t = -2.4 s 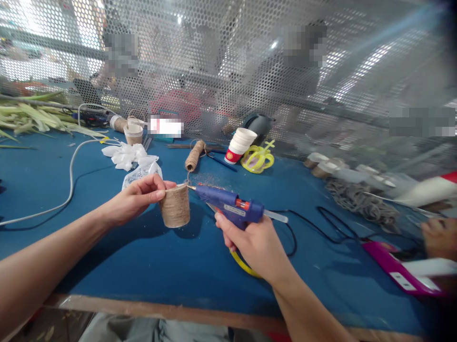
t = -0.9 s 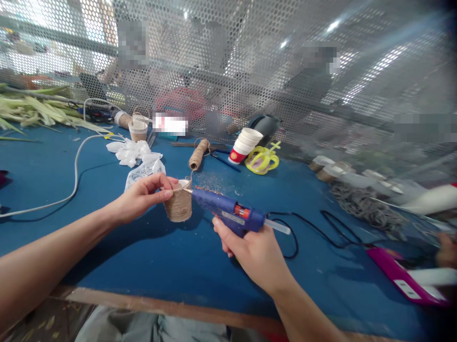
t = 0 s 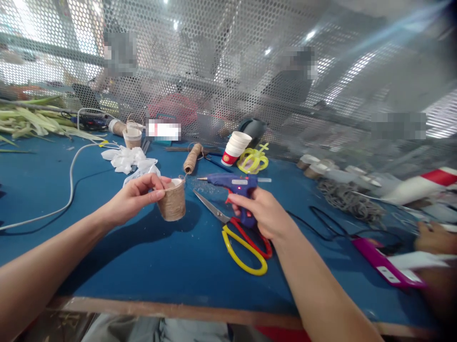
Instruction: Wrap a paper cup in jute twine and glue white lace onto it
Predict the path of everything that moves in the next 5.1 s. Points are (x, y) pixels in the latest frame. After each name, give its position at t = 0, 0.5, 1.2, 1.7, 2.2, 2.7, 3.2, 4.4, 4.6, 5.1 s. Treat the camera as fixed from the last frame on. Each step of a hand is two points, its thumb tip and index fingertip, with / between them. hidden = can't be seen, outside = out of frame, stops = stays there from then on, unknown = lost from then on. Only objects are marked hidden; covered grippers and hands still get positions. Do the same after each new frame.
twine-wrapped paper cup: (172, 200) (173, 206) (176, 223) (177, 229) (176, 228) (175, 234) (177, 227) (174, 223) stops
blue hot glue gun: (236, 187) (221, 184) stops
jute twine strand: (185, 178) (185, 178) (188, 190) (192, 186) (195, 190) stops
left hand: (165, 192)/(159, 197) (167, 196)/(162, 202) (171, 205)/(164, 210) (174, 208)/(165, 212) (171, 207)/(165, 210) (170, 210)/(164, 212) (170, 213)/(177, 207) (178, 219)/(178, 213) (180, 223)/(177, 217) (175, 213)/(172, 216)
right hand: (225, 194)/(230, 197) (220, 182)/(219, 179) (199, 197)/(197, 206) (195, 200)/(196, 210) (197, 206)/(198, 212) (195, 211)/(186, 212) (194, 211)/(192, 217) (190, 215)/(184, 216) (189, 216)/(181, 219) (190, 217)/(181, 206)

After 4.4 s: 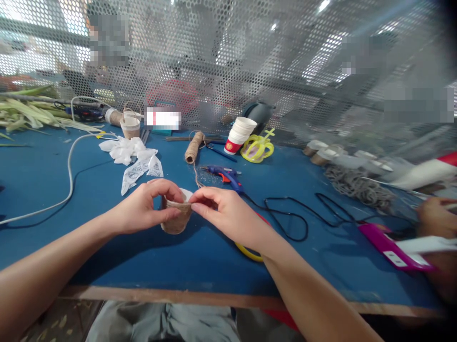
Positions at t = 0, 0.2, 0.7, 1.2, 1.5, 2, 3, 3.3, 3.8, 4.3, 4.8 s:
twine-wrapped paper cup: (176, 213) (175, 213) (176, 213) (178, 214) (179, 213) (179, 213) (182, 209) (183, 218) (190, 262) (194, 216) (190, 216)
blue hot glue gun: (226, 175) (226, 175) (226, 175) (226, 175) (226, 175) (226, 175) (226, 175) (226, 175) (226, 175) (225, 173) (235, 166)
jute twine strand: (197, 181) (196, 180) (197, 178) (198, 180) (197, 179) (196, 179) (196, 180) (196, 180) (178, 195) (169, 179) (170, 180)
left hand: (180, 209)/(181, 203) (183, 213)/(180, 207) (177, 203)/(174, 207) (180, 206)/(175, 212) (181, 207)/(175, 210) (175, 205)/(174, 208) (178, 202)/(175, 205) (180, 198)/(171, 202) (184, 242)/(176, 244) (182, 203)/(172, 207) (183, 205)/(175, 209)
right hand: (193, 205)/(187, 206) (192, 206)/(184, 209) (193, 207)/(183, 196) (186, 208)/(180, 204) (187, 205)/(185, 210) (187, 206)/(184, 209) (236, 162)/(234, 173) (218, 186)/(211, 177) (176, 187)/(167, 188) (224, 171)/(221, 168) (228, 182)/(231, 180)

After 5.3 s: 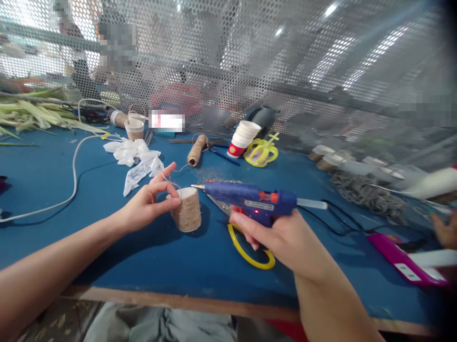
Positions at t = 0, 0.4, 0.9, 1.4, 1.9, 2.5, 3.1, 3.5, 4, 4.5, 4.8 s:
blue hot glue gun: (253, 202) (242, 209) (240, 211) (244, 209) (244, 208) (243, 206) (243, 203) (244, 200) (239, 203) (232, 208) (237, 206)
right hand: (232, 212)/(237, 222) (226, 220)/(223, 227) (225, 219)/(223, 228) (229, 217)/(223, 219) (230, 216)/(226, 222) (230, 215)/(230, 225) (230, 214)/(235, 230) (231, 209)/(252, 234) (223, 213)/(241, 233) (219, 218)/(220, 235) (224, 215)/(225, 226)

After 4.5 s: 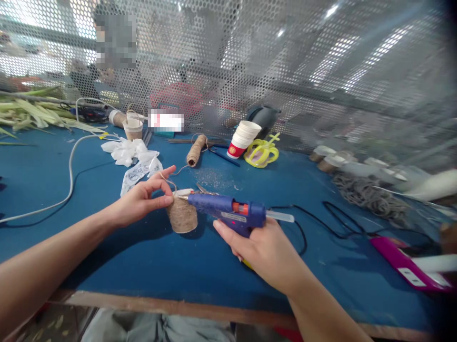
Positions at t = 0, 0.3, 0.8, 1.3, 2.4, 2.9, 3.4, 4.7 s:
blue hot glue gun: (231, 211) (236, 209) (239, 206) (239, 207) (238, 207) (234, 212) (239, 209) (233, 177)
right hand: (217, 221)/(218, 239) (222, 218)/(224, 230) (224, 215)/(237, 236) (224, 216)/(240, 239) (223, 217)/(237, 238) (217, 221)/(226, 240) (224, 220)/(231, 239) (228, 176)/(228, 174)

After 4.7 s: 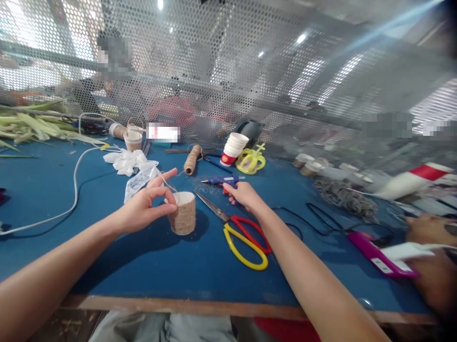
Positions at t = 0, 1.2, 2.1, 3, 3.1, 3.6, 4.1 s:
twine-wrapped paper cup: (183, 214) (187, 224) (186, 231) (183, 216) stops
jute twine strand: (166, 183) (204, 201) (204, 189) (200, 189) (199, 189) (198, 190) (201, 192)
left hand: (177, 206)/(171, 211) (181, 210)/(175, 213) (180, 213)/(171, 217) (180, 211)/(185, 200) (180, 211)/(186, 201) (179, 209)/(186, 202) (182, 214)/(182, 209)
right hand: (222, 183)/(222, 181) (208, 199)/(210, 202) (202, 204)/(209, 209) (196, 208)/(203, 210) (196, 208)/(203, 210) (196, 208)/(200, 208) (200, 203)/(203, 185)

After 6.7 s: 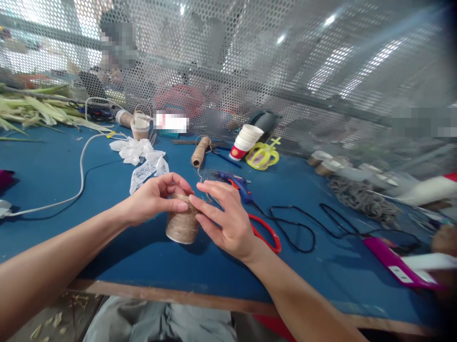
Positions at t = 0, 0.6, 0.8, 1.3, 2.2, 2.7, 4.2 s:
twine-wrapped paper cup: (183, 219) (185, 217) (186, 217) (185, 218) (184, 210) (193, 198) (190, 225)
jute twine strand: (200, 178) (203, 186) (204, 188) (203, 188) (202, 176) (202, 176) (205, 185)
left hand: (189, 208)/(188, 191) (189, 207)/(188, 190) (191, 212)/(191, 195) (191, 214)/(192, 198) (173, 168)/(166, 176) (164, 160)/(154, 185) (194, 213)/(186, 215)
right hand: (200, 214)/(188, 201) (222, 196)/(218, 200) (214, 196)/(212, 197) (210, 194)/(205, 195) (197, 206)/(199, 210) (195, 205)/(193, 198) (209, 199)/(210, 195)

